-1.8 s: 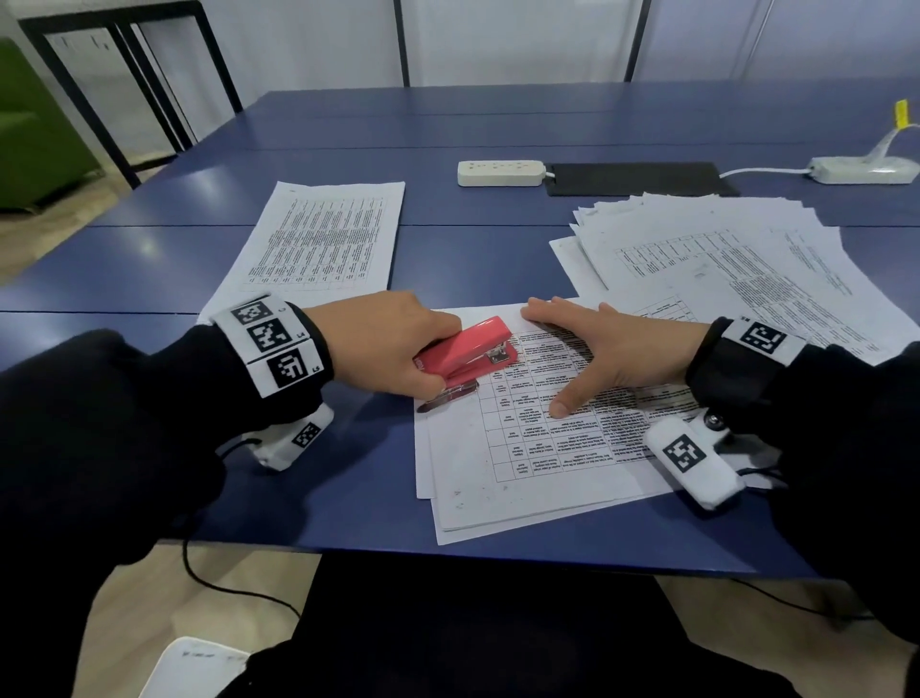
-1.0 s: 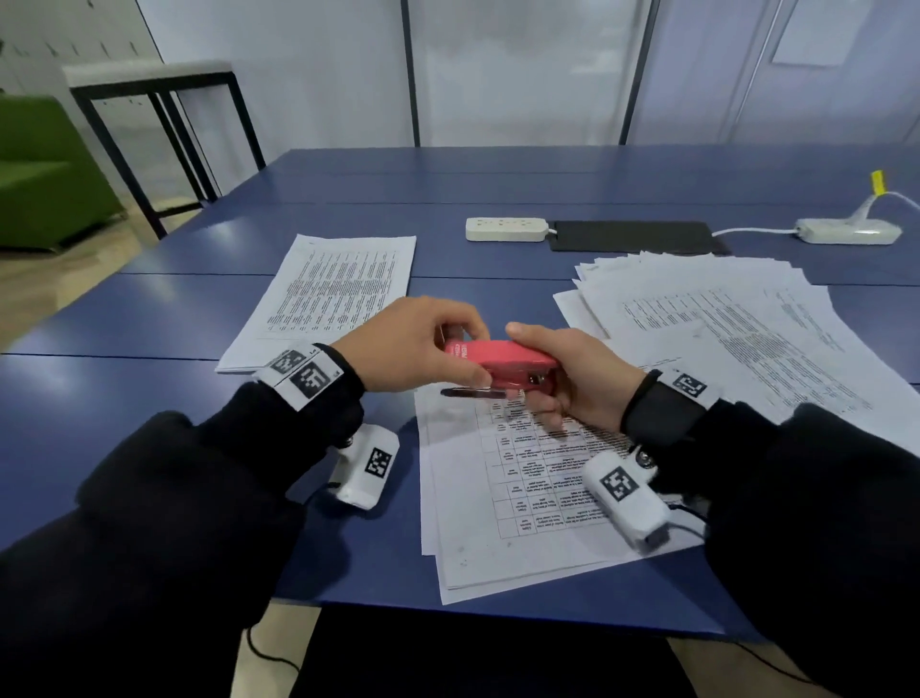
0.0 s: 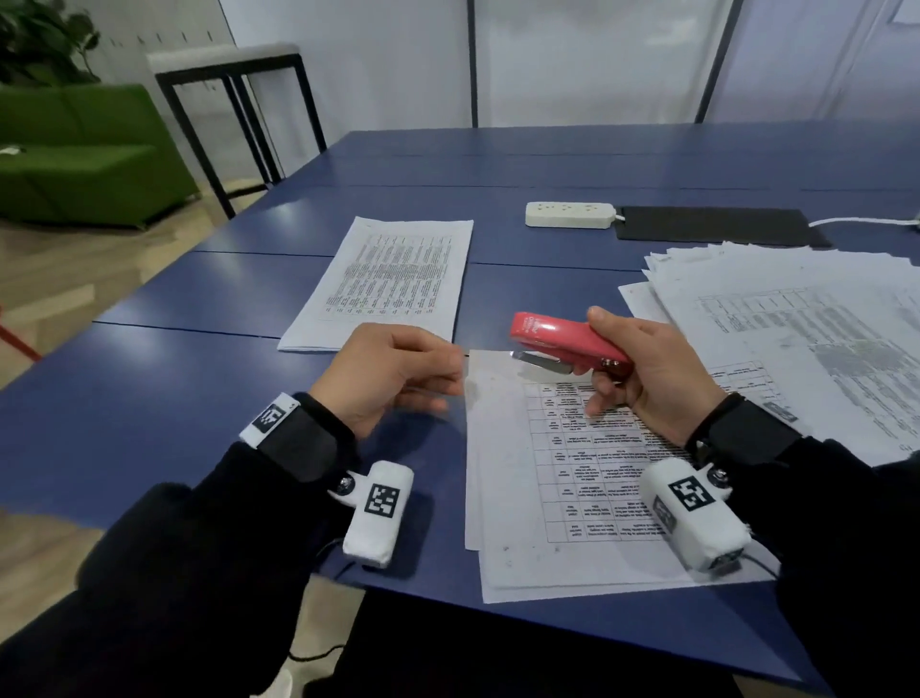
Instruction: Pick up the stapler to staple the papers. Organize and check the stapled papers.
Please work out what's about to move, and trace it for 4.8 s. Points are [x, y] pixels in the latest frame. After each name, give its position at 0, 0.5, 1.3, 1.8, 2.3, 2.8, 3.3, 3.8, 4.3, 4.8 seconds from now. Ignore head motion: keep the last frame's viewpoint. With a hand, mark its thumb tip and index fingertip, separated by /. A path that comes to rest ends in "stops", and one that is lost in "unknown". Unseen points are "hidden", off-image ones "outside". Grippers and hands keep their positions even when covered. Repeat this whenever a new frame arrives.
red stapler: [569, 344] hidden hidden [508, 370] [411, 371] [341, 428] [361, 442] stops
set of printed sheets: [611, 472] [611, 472] [611, 472] [611, 472] [611, 472] [687, 452] [645, 309] [681, 150] [601, 210] [577, 255]

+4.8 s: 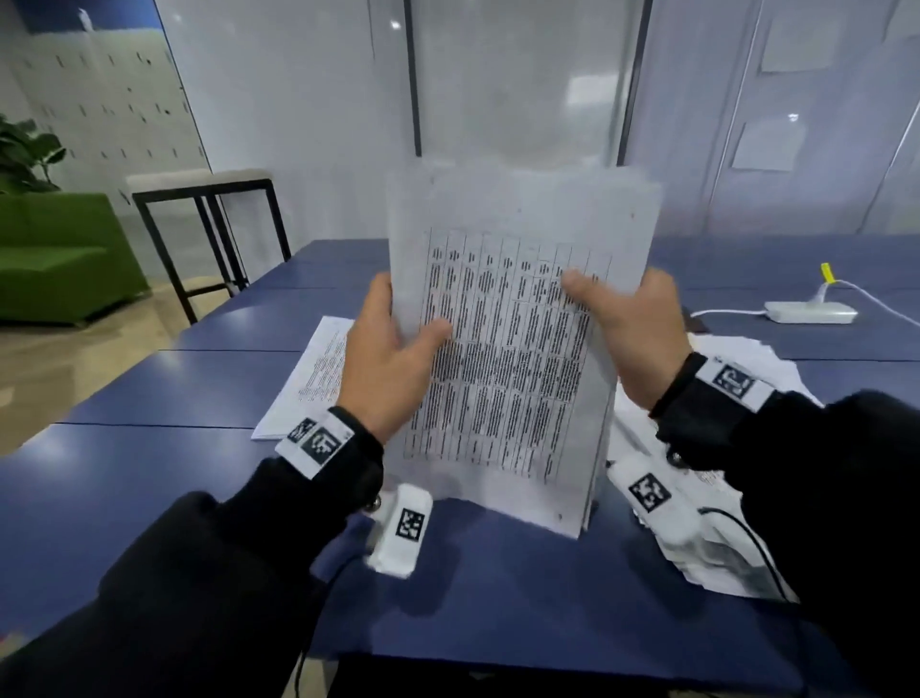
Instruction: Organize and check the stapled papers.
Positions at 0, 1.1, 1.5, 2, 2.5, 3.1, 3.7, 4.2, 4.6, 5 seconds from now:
set of printed sheets: [506, 353] [513, 317] [517, 310] [514, 291] [510, 322] [511, 321] [505, 332] [499, 448] [459, 438] [468, 272]
left hand: [441, 319]/[424, 283] [458, 237]/[396, 216] [452, 250]/[441, 228] [459, 226]/[444, 212] [458, 273]/[454, 256] [461, 290]/[457, 278] [450, 302]/[452, 295] [446, 394]/[445, 384] [409, 388]/[413, 374] [402, 274]/[396, 260]
right hand: [562, 273]/[565, 257] [568, 220]/[577, 206] [573, 219]/[578, 207] [573, 182]/[576, 175] [554, 245]/[556, 251] [558, 263]/[562, 252] [560, 265]/[558, 261] [536, 365]/[528, 366] [517, 355]/[505, 360] [524, 225]/[522, 214]

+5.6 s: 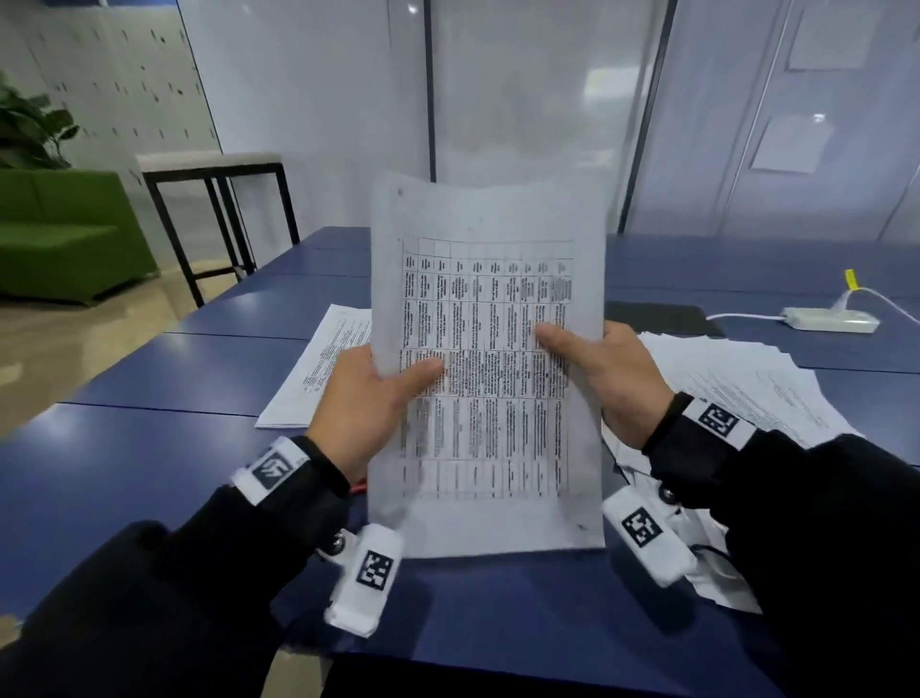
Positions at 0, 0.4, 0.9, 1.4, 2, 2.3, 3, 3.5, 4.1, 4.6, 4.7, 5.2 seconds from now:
red stapler: [358, 488] [358, 488] [326, 498] [617, 321] [635, 334] [628, 333] [616, 338] [599, 370] [567, 439] [589, 474] hidden hidden
set of printed sheets: [486, 371] [273, 413] [170, 407] [393, 438] [469, 456] [473, 449] [459, 447] [417, 446] [401, 446] [401, 393] [398, 395] [350, 343]
left hand: [437, 359]/[438, 353] [224, 397]/[230, 396] [118, 384]/[113, 384] [361, 403]/[353, 410] [454, 410]/[432, 413] [458, 407]/[439, 406] [443, 404]/[422, 407] [381, 408]/[388, 399] [362, 422]/[370, 410] [355, 377]/[361, 368] [346, 383]/[353, 378] [279, 390]/[294, 365]
right hand: [544, 328]/[533, 327] [408, 374]/[410, 394] [337, 480]/[359, 470] [621, 276]/[609, 288] [636, 279]/[616, 316] [640, 285]/[617, 314] [609, 287]/[599, 318] [571, 341]/[573, 359] [544, 434]/[559, 430] [472, 406]/[464, 417] [475, 400]/[467, 407] [416, 388]/[418, 383]

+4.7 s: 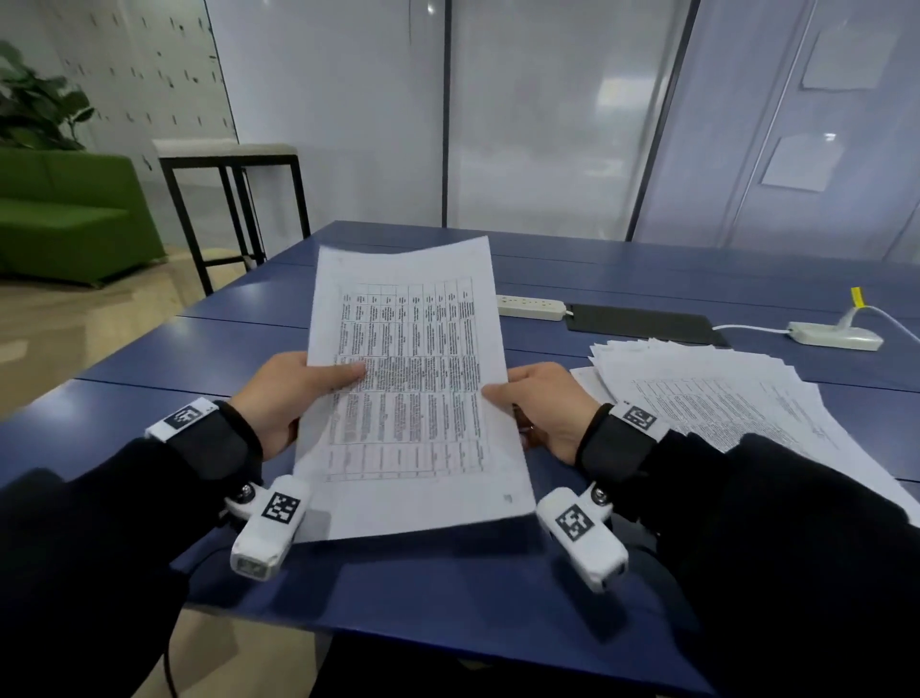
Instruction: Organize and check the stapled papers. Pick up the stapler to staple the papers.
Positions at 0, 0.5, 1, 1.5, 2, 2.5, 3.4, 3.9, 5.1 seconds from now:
red stapler: hidden hidden hidden hidden hidden hidden [579, 438] [479, 462] [518, 441]
set of printed sheets: [411, 386] [366, 333] [371, 353] stops
set of printed sheets with a torn corner: [733, 410] [733, 410] [733, 410] [733, 410] [733, 410] [733, 410] [719, 435] [650, 482] [624, 528]
left hand: [361, 372]/[367, 367] [292, 376]/[308, 352] [292, 388]/[311, 376] [301, 386]/[311, 377] [295, 379]/[287, 390] [297, 379]/[297, 375] [534, 435]/[577, 409] [453, 472]/[459, 452] [508, 463]/[490, 434]
right hand: [486, 394]/[478, 401] [426, 381]/[429, 376] [418, 395]/[433, 369] [424, 399]/[430, 368] [419, 406]/[435, 396] [412, 398]/[431, 391] [757, 446]/[821, 447] [677, 450]/[686, 403] [587, 543]/[538, 459]

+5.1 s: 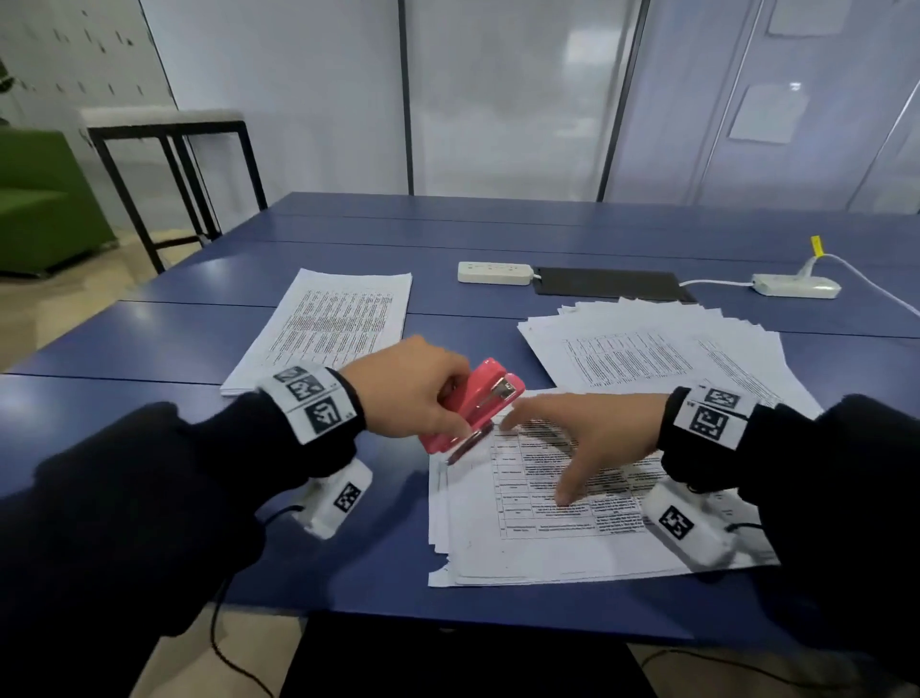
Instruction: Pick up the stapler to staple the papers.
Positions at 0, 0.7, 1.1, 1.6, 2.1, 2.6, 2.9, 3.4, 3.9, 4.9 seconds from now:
red stapler: [473, 407] [502, 423] [506, 430] [483, 434] [481, 407] [504, 361] [497, 357] [496, 358] [497, 357] hidden
set of printed sheets with a torn corner: [589, 486] [559, 493] stops
left hand: [471, 430]/[451, 402] [482, 439]/[476, 422] [485, 443]/[482, 420] [461, 448]/[460, 422] [461, 418]/[479, 394] [484, 375]/[486, 374] [480, 386]/[475, 378] [450, 354]/[453, 356] [446, 357]/[448, 347] unknown
right hand: [553, 503]/[504, 424] [558, 500]/[527, 384] [556, 501]/[526, 387] [560, 503]/[529, 390] [511, 337]/[493, 376] [506, 348]/[496, 363] stops

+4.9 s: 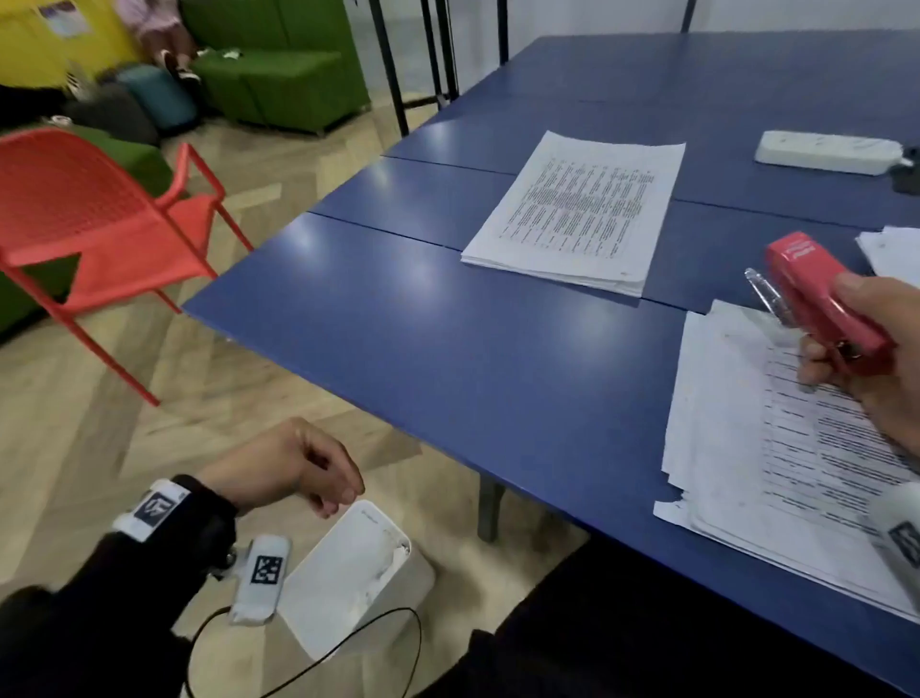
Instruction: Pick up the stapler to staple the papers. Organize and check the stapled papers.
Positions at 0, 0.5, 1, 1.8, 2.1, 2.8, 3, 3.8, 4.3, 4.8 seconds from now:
red stapler: hidden hidden hidden [756, 267] [561, 318] [680, 339] [680, 339] [680, 339] hidden hidden
set of printed sheets with a torn corner: [812, 453] [812, 453] [812, 453] [812, 453] [914, 480] outside outside outside outside outside

